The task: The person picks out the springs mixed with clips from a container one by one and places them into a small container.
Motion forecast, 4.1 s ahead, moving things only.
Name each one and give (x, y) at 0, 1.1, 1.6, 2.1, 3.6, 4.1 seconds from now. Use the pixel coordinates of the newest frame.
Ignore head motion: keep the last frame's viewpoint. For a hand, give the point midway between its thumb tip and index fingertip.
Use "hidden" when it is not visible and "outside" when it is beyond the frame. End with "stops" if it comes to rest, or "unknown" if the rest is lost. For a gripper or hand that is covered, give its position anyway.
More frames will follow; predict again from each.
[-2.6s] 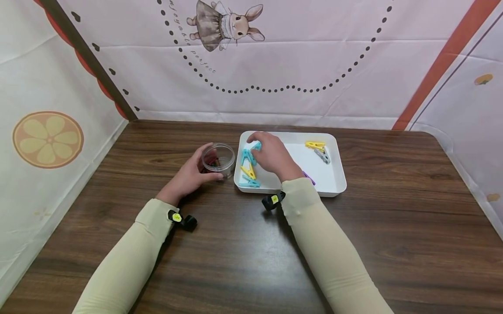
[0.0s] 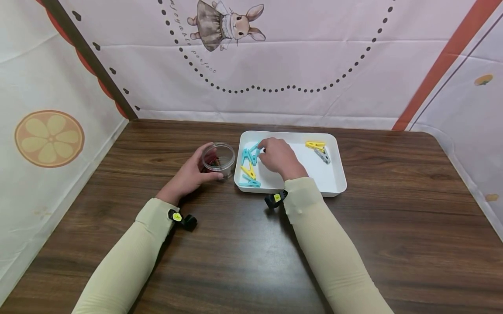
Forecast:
right hand: (256, 151) (263, 157) (265, 157) (265, 158) (261, 158) (259, 156)

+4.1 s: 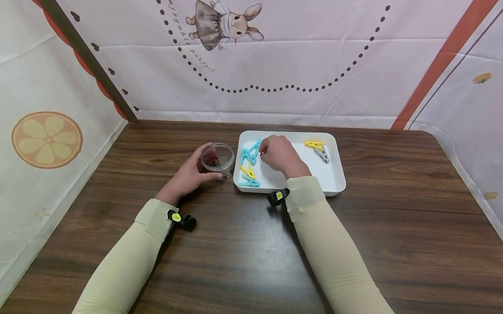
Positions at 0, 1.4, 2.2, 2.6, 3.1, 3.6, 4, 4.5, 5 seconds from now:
small metal spring: (262, 154) (257, 148) (254, 146) (253, 146) (250, 147) (248, 146) (245, 146) (243, 147) (242, 151)
right hand: (258, 155) (252, 150) (248, 148) (246, 147) (243, 148) (239, 148) (236, 149) (234, 149) (232, 151)

